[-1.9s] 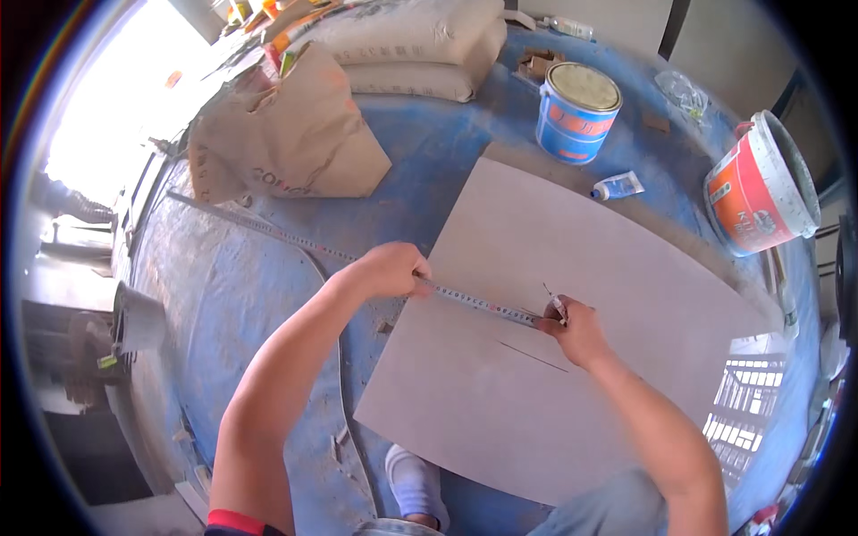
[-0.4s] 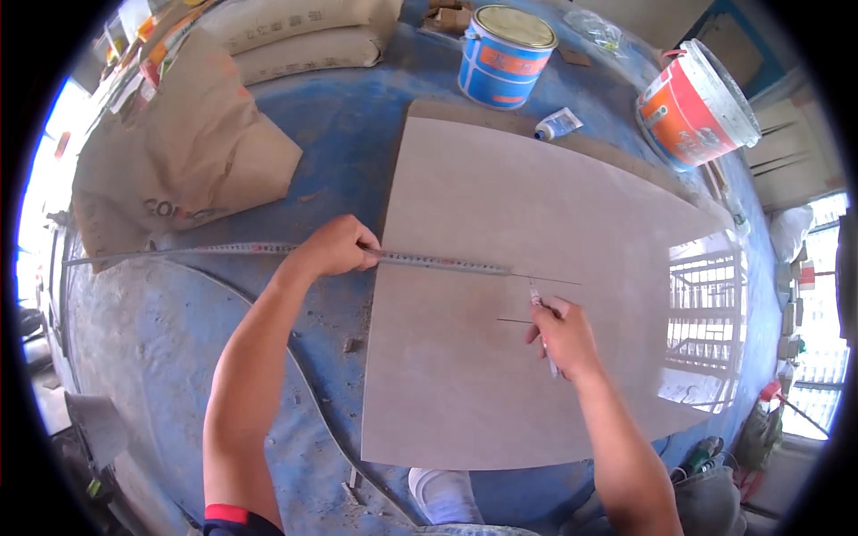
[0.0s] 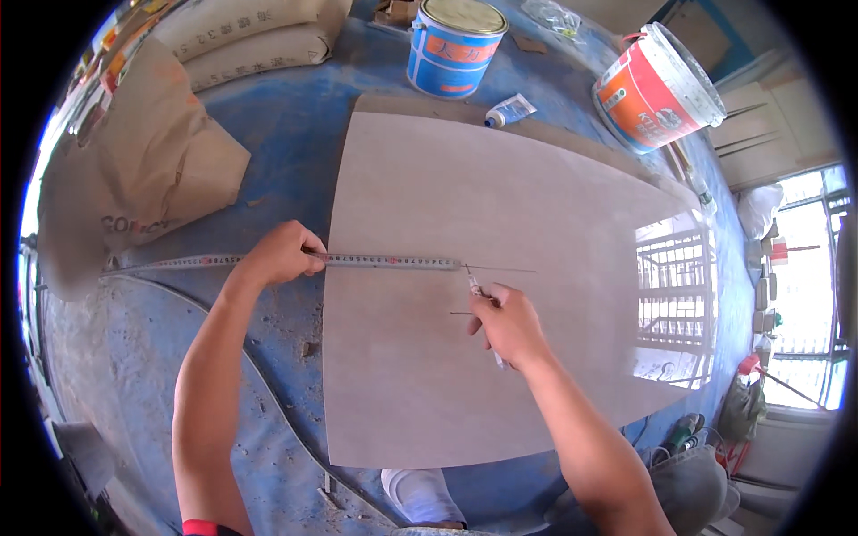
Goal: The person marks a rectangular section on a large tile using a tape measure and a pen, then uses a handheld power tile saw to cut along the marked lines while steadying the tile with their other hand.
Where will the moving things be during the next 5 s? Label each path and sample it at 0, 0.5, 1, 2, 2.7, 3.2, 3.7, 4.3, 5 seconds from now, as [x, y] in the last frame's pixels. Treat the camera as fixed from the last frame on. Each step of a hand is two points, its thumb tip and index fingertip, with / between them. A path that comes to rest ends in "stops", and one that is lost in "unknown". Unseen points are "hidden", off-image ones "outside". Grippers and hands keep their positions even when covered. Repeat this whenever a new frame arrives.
metal tape measure: [346, 260] [347, 259] [345, 291] [358, 263] [360, 262] [360, 263] [364, 261] [366, 261] [358, 307]
white marker pen: [484, 314] [477, 313] [475, 345] [491, 260] [497, 255] [499, 254] [518, 321] [511, 318] [515, 365]
left hand: [319, 266]/[320, 265] [318, 265]/[320, 261] [312, 296]/[316, 291] [311, 263]/[312, 262] [316, 266]/[318, 262] [317, 265]/[320, 260] [314, 266]/[315, 263] [313, 264]/[314, 263] [302, 310]/[309, 303]
right hand: [481, 300]/[477, 309] [471, 297]/[470, 315] [471, 329]/[471, 350] [487, 272]/[490, 264] [493, 269]/[496, 261] [496, 270]/[499, 259] [525, 290]/[512, 311] [512, 291]/[508, 316] [510, 338]/[512, 365]

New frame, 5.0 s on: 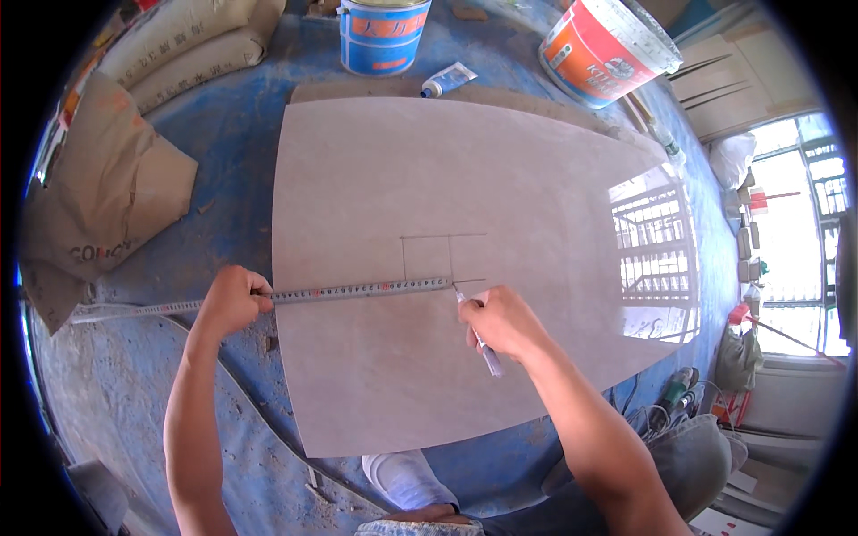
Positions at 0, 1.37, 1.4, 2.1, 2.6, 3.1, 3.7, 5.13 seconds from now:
metal tape measure: [308, 293] [672, 397] [676, 399] [639, 438] [651, 418] stops
white marker pen: [479, 335] hidden hidden hidden hidden [639, 362] [618, 372] [605, 404]
left hand: [262, 305]/[269, 297] [450, 376]/[444, 377] [451, 373]/[445, 374] [462, 355]/[450, 357] [450, 364]/[440, 366] [583, 380]/[579, 393] [592, 339]/[596, 334] [575, 387]/[586, 363]
right hand: [469, 308]/[476, 336] [625, 466]/[609, 474] [625, 467]/[609, 474] [570, 509]/[561, 515] [619, 468]/[612, 470] [626, 362]/[612, 381] [626, 388]/[612, 411] [607, 409]/[594, 417]

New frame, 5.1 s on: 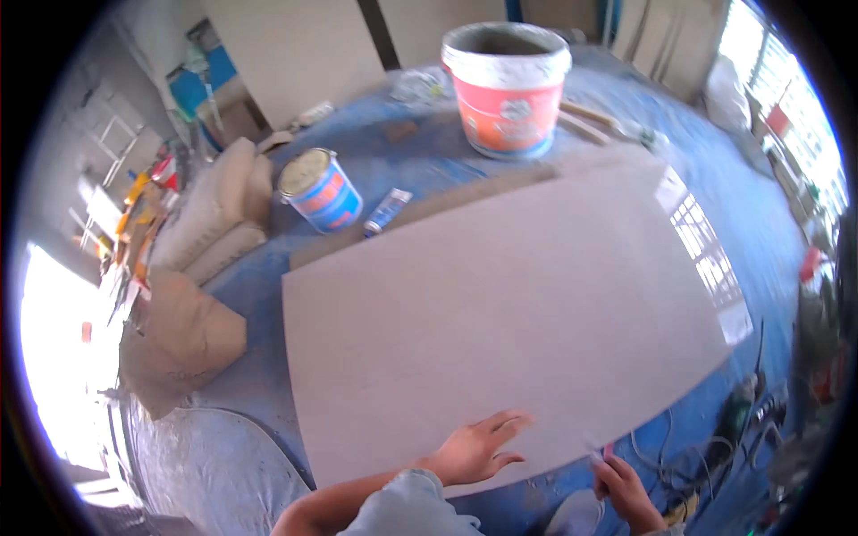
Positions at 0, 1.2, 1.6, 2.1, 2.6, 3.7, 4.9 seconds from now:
right hand: [599, 467]/[589, 476] [635, 530]/[614, 516] outside unknown

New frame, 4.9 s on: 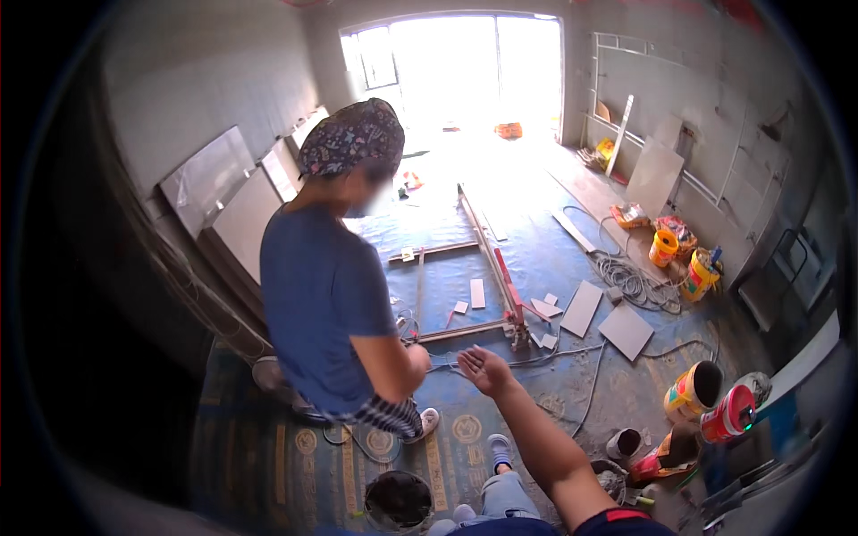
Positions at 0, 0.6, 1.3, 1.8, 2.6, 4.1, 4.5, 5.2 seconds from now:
handheld power tile saw: hidden [421, 340] [500, 368] outside hidden hidden hidden outside
left hand: [398, 519]/[397, 517] [408, 472]/[405, 469] [410, 509]/[404, 506] [482, 514]/[477, 530] [457, 507]/[467, 509] outside outside outside
right hand: [474, 347]/[464, 350] [441, 347]/[433, 370] [537, 376]/[529, 374] outside unknown

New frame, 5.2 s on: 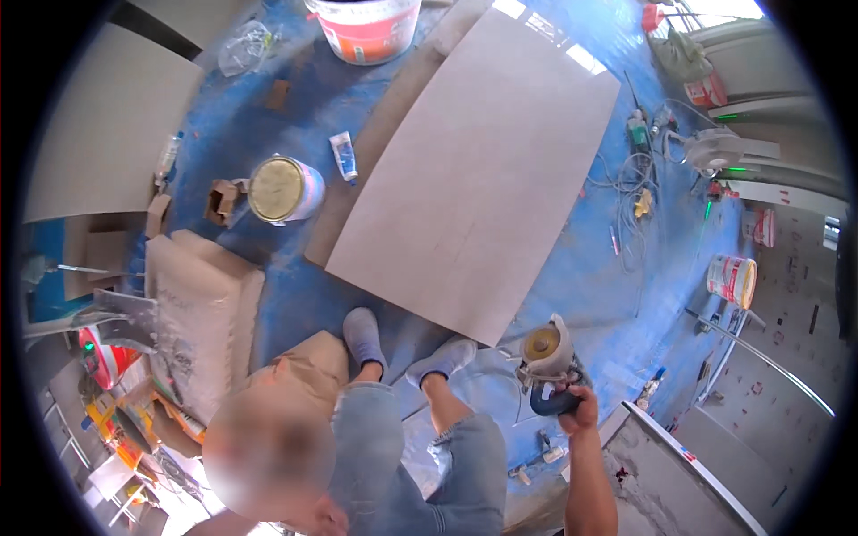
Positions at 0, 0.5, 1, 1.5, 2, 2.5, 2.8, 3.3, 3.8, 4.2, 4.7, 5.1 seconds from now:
large glossy beige tile: [483, 174] [464, 192] [460, 198] [454, 209] stops
handheld power tile saw: [550, 364] [513, 275] [495, 268] [485, 266] stops
left hand: [339, 524]/[342, 523] [361, 211]/[342, 213] [361, 203]/[356, 213] [363, 204]/[357, 220] stops
right hand: [573, 386]/[573, 376] [535, 302]/[537, 293] [500, 297]/[508, 289] [490, 295]/[497, 286] [490, 293]/[495, 283] stops

